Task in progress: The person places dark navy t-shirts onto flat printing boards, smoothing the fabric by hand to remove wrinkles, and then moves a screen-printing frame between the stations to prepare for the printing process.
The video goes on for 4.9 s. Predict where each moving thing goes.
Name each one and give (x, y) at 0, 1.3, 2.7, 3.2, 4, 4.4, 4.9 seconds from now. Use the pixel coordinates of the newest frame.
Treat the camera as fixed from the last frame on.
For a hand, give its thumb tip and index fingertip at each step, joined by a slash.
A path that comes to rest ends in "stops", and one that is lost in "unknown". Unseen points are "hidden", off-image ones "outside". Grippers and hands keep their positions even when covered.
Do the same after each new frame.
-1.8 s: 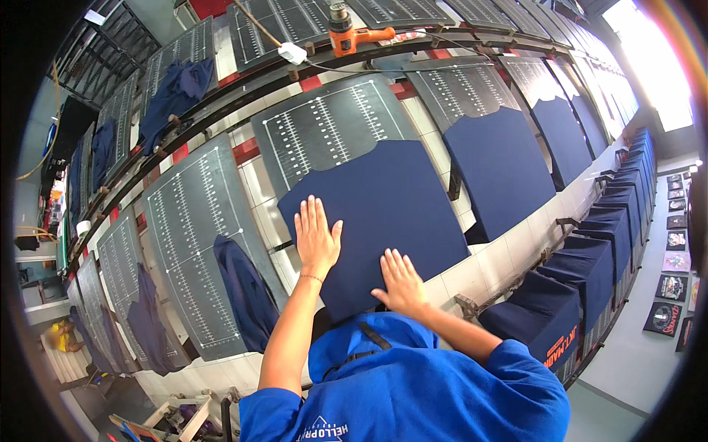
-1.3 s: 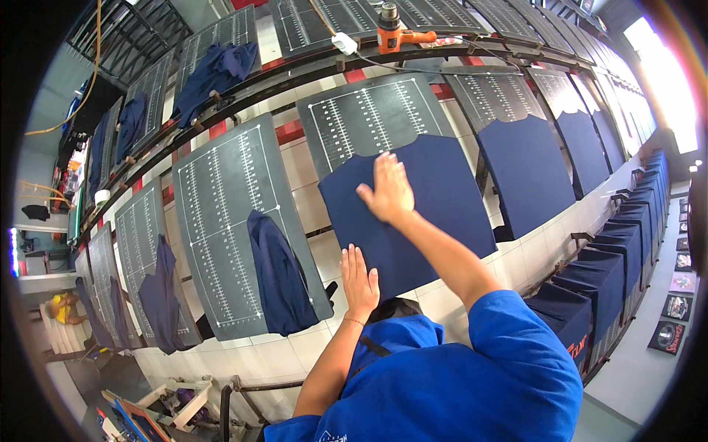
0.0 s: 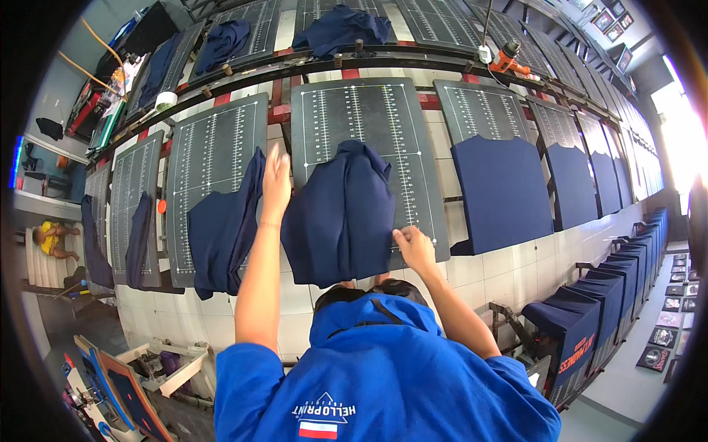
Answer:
navy t-shirt: (337, 215) (375, 68) (368, 214) (368, 222) (368, 211) (368, 209) (371, 206)
left hand: (286, 161)/(281, 152) (192, 40)/(206, 32) (301, 287)/(306, 290) (291, 238)/(303, 241) (279, 174)/(278, 180) (281, 169)/(279, 175) (320, 170)/(315, 149)
right hand: (395, 233)/(402, 237) (531, 54)/(521, 48) (453, 251)/(450, 252) (449, 209)/(438, 213) (437, 154)/(436, 158) (433, 150)/(434, 153) (404, 157)/(410, 136)

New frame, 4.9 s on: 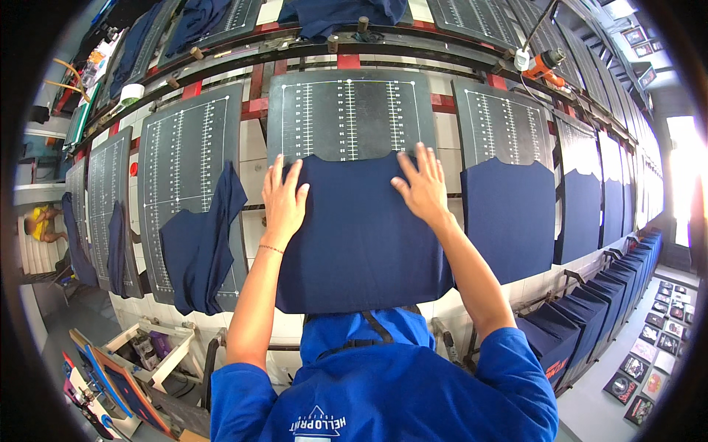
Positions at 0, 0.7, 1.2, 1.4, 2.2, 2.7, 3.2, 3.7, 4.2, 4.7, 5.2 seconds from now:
left hand: (302, 186)/(296, 162) (266, 285)/(270, 293) (269, 283)/(271, 288) (263, 283)/(265, 286) (264, 254)/(279, 253) (266, 255)/(281, 260) (264, 260)/(276, 268) (260, 305)/(274, 309) (334, 318)/(315, 300) (338, 172)/(309, 150) (363, 230)/(344, 199)
right hand: (405, 177)/(415, 151) (448, 280)/(440, 276) (445, 280)/(439, 278) (445, 281)/(438, 278) (441, 245)/(428, 244) (414, 235)/(424, 216) (340, 325)/(321, 295) (318, 308)/(298, 277) (277, 263)/(270, 221) (390, 314)/(383, 284) (404, 283)/(414, 251)

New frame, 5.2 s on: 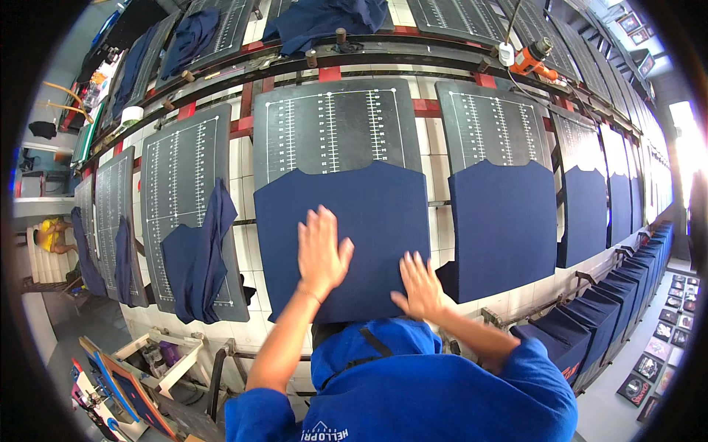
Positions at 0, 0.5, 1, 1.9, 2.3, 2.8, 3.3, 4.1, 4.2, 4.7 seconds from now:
navy t-shirt: (345, 241) (329, 247) stops
navy t-shirt: (199, 260) (199, 260) (214, 261) (211, 263) (208, 266) (139, 180) (132, 270) (209, 244) (206, 245) (210, 258)
left hand: (349, 241)/(328, 211) (330, 292)/(323, 264) (191, 294)/(185, 294) (163, 244)/(165, 235) (179, 301)/(166, 286) (62, 210)/(58, 195) (94, 310)/(91, 302) (166, 293)/(177, 289) (168, 292)/(180, 289) (165, 305)/(168, 300)
right hand: (394, 294)/(404, 261) (331, 277)/(346, 244) (233, 275)/(235, 254) (224, 260)/(221, 260) (180, 277)/(184, 279) (123, 70)/(143, 69) (227, 331)/(268, 312) (291, 302)/(291, 304) (273, 294)/(275, 292) (303, 341)/(310, 345)

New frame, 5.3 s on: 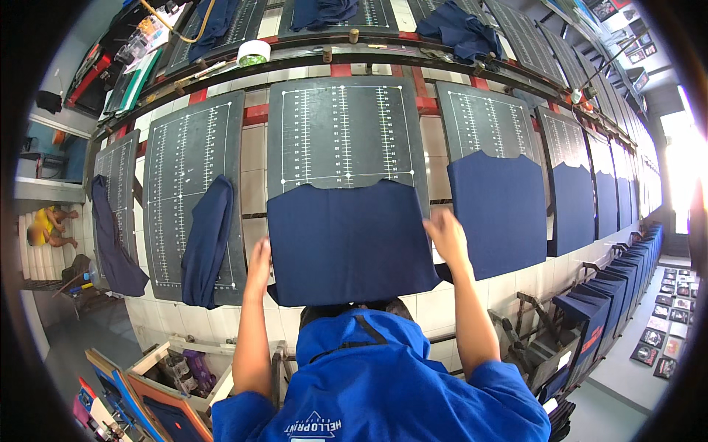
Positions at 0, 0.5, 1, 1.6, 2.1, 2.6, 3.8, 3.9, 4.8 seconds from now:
navy t-shirt: (348, 243) (350, 244) (349, 230) stops
left hand: (268, 241)/(273, 237) (260, 200)/(259, 209) (262, 174)/(258, 183) (263, 171)/(259, 181) (266, 171)/(261, 172) (267, 262)/(281, 263) (248, 268)/(251, 271) (247, 268)/(249, 270) (256, 261)/(253, 256)
right hand: (426, 222)/(437, 224) (412, 200)/(412, 198) (419, 156)/(423, 159) (419, 153)/(424, 158) (418, 151)/(429, 149) (433, 244)/(425, 249) (452, 251)/(450, 257) (452, 252)/(449, 257) (445, 247)/(452, 240)

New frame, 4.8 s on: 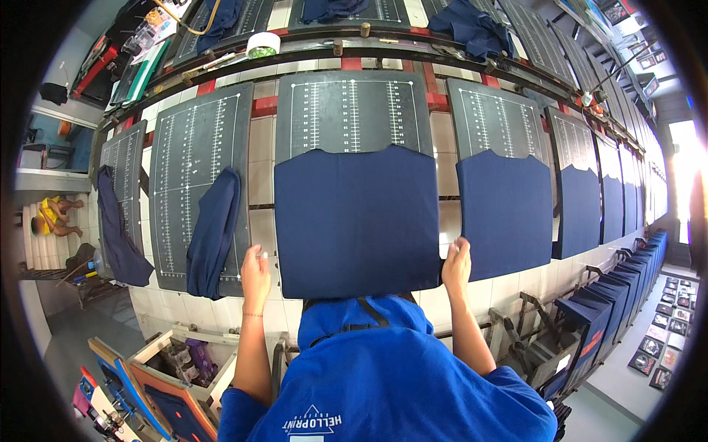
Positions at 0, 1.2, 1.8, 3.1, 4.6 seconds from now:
left hand: (262, 252)/(259, 247) (269, 167)/(271, 175) (271, 246)/(285, 250) (349, 175)/(330, 150) (308, 275)/(284, 257)
right hand: (453, 245)/(459, 238) (439, 156)/(437, 163) (342, 271)/(332, 236) (379, 293)/(366, 263) (263, 196)/(274, 163)

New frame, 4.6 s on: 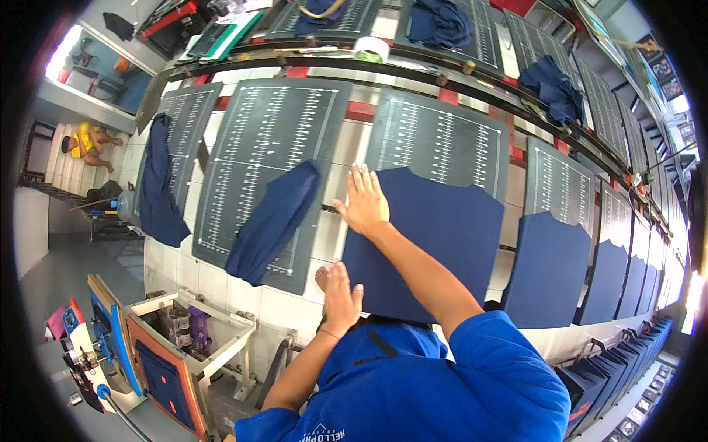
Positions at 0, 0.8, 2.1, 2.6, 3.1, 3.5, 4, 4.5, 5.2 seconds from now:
navy t-shirt: (272, 221) (285, 225) (260, 189) (214, 196) (172, 157) (258, 187) (271, 202) (270, 216) (269, 227)
left hand: (360, 287)/(341, 264) (242, 250)/(239, 249) (219, 238)/(234, 241) (133, 158)/(146, 149) (89, 158)/(98, 137) (188, 225)/(192, 218) (198, 254)/(206, 255) (199, 253)/(199, 256) (204, 215)/(214, 218)
right hand: (338, 201)/(356, 171) (341, 247)/(345, 243) (292, 250)/(287, 239) (324, 214)/(319, 195) (271, 211)/(310, 179) (326, 269)/(332, 265) (331, 294)/(335, 292) (327, 290)/(331, 289) (332, 242)/(342, 241)

